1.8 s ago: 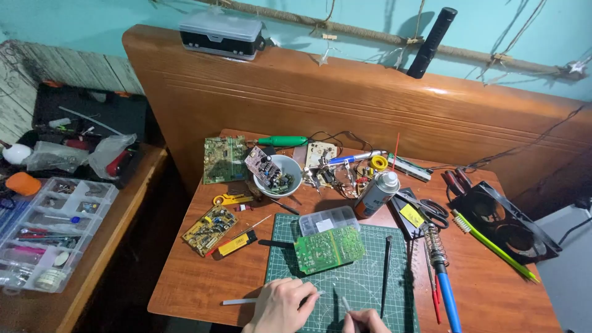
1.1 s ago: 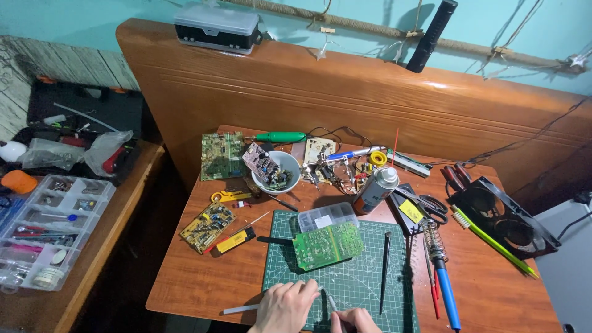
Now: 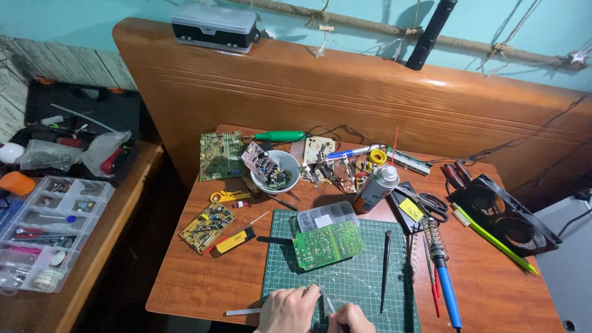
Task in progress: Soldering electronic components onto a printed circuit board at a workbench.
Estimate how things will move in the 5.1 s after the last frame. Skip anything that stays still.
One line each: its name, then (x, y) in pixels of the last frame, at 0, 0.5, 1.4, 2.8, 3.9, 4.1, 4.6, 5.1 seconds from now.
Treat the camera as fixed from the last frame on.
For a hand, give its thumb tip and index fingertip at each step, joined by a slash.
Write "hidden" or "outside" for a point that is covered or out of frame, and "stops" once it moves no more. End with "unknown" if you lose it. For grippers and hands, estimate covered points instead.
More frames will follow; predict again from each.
silver craft knife: (334, 313) (331, 307) (334, 315) (333, 312) (348, 307) (350, 309) (340, 316) (329, 316)
translucent glue stick: (254, 311) (253, 311) (253, 314) (252, 319) (249, 319) (249, 319) (249, 318) (250, 326)
right hand: (332, 312)/(340, 330) (332, 303)/(341, 322) (333, 312)/(338, 329) (331, 307)/(341, 326) (331, 311)/(338, 312) (336, 312)/(341, 318) (339, 320)/(339, 326) (325, 315)/(328, 324)

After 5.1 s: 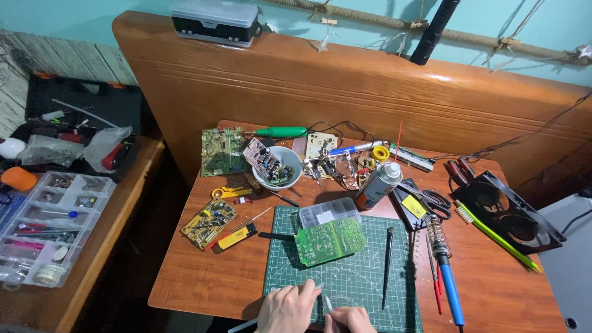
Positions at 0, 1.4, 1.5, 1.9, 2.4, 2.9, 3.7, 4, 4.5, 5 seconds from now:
silver craft knife: (331, 313) (331, 310) (331, 310) (331, 307) (331, 304) (325, 302) (367, 290) (367, 284) stops
translucent glue stick: (253, 322) (253, 324) (254, 324) (253, 324) (228, 312) (224, 296) (242, 269) stops
small clear plastic box: (328, 213) (328, 213) (328, 213) (328, 213) (328, 213) (328, 213) (340, 209) (341, 214) (339, 217) (331, 220)
left hand: (320, 290)/(306, 297) (316, 291)/(307, 297) (312, 292)/(307, 297) (310, 293)/(306, 297) (288, 276)/(287, 274) (279, 256)/(278, 244) (343, 233)/(338, 210) (340, 238)/(337, 222) (334, 238)/(336, 219) (266, 238)/(271, 228)
right hand: (327, 312)/(330, 320) (330, 309)/(337, 329) (331, 305)/(338, 327) (326, 302)/(338, 318) (326, 303)/(331, 316) (318, 312)/(328, 316) (356, 298)/(363, 295) (369, 293)/(361, 275) (374, 285)/(359, 270) (417, 282)/(441, 268)

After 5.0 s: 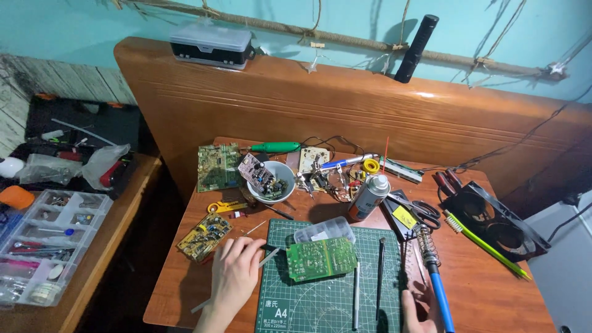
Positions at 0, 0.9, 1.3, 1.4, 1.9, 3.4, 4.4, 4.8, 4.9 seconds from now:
black tweezers: (271, 248) (275, 245) (253, 229) (253, 231) (274, 243) (270, 256) (271, 263) stops
blue-handled soldering iron: (435, 277) (436, 288) (435, 303) (430, 312) (383, 250) (359, 295) (334, 310) stops
left hand: (258, 252)/(263, 241) (269, 251)/(269, 242) (244, 245)/(248, 222) (246, 250)/(252, 226) (271, 252)/(271, 257) (289, 268)/(281, 260) (294, 273)/(280, 272) stops
right hand: (407, 292)/(429, 277) (451, 300)/(441, 285) (424, 308)/(418, 295) (418, 310)/(409, 297) (376, 287)/(378, 268) (372, 301)/(366, 293) (342, 316)/(339, 313) stops

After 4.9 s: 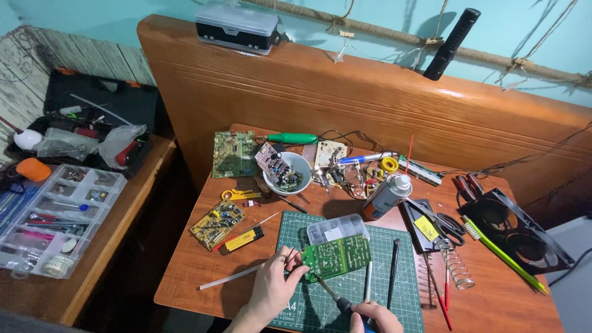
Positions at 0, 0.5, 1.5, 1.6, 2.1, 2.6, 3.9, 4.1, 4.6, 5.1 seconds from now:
blue-handled soldering iron: (345, 306) (346, 306) (345, 307) (345, 307) (347, 305) (347, 306) (346, 310) (347, 309) (367, 318) (383, 313)
right hand: (355, 314)/(351, 310) (355, 315)/(350, 310) (355, 313)/(351, 309) (356, 312)/(352, 308) (357, 312)/(352, 309) (355, 315)/(351, 311) (352, 318)/(350, 310) (355, 317)/(351, 311) (384, 316)/(379, 318) (402, 318)/(395, 317)

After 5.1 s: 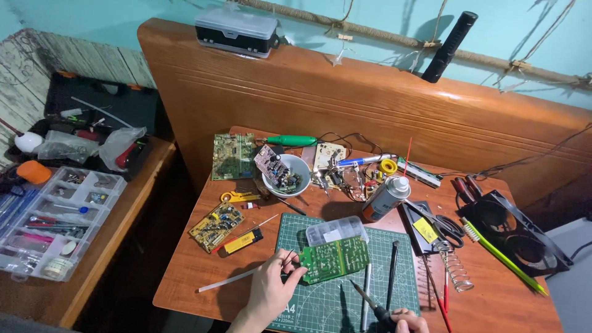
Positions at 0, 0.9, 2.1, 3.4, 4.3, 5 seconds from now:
blue-handled soldering iron: (382, 314) (377, 317) (346, 310) (346, 313) (345, 308) (344, 308)
right hand: (401, 319)/(394, 319) (396, 321)/(388, 319) (357, 318)/(351, 315) (352, 320)/(351, 318) (360, 314)/(354, 311) (360, 314)/(354, 311)

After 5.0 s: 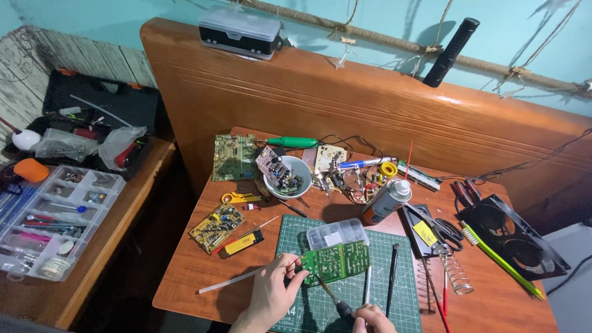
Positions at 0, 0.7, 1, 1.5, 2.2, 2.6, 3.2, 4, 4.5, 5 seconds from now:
blue-handled soldering iron: (344, 311) (344, 312) (352, 314) (363, 299) (349, 309) stops
right hand: (360, 316)/(354, 314) (359, 317)/(352, 315) (369, 319)/(362, 316) (361, 308)/(370, 303) (356, 309)/(359, 315) stops

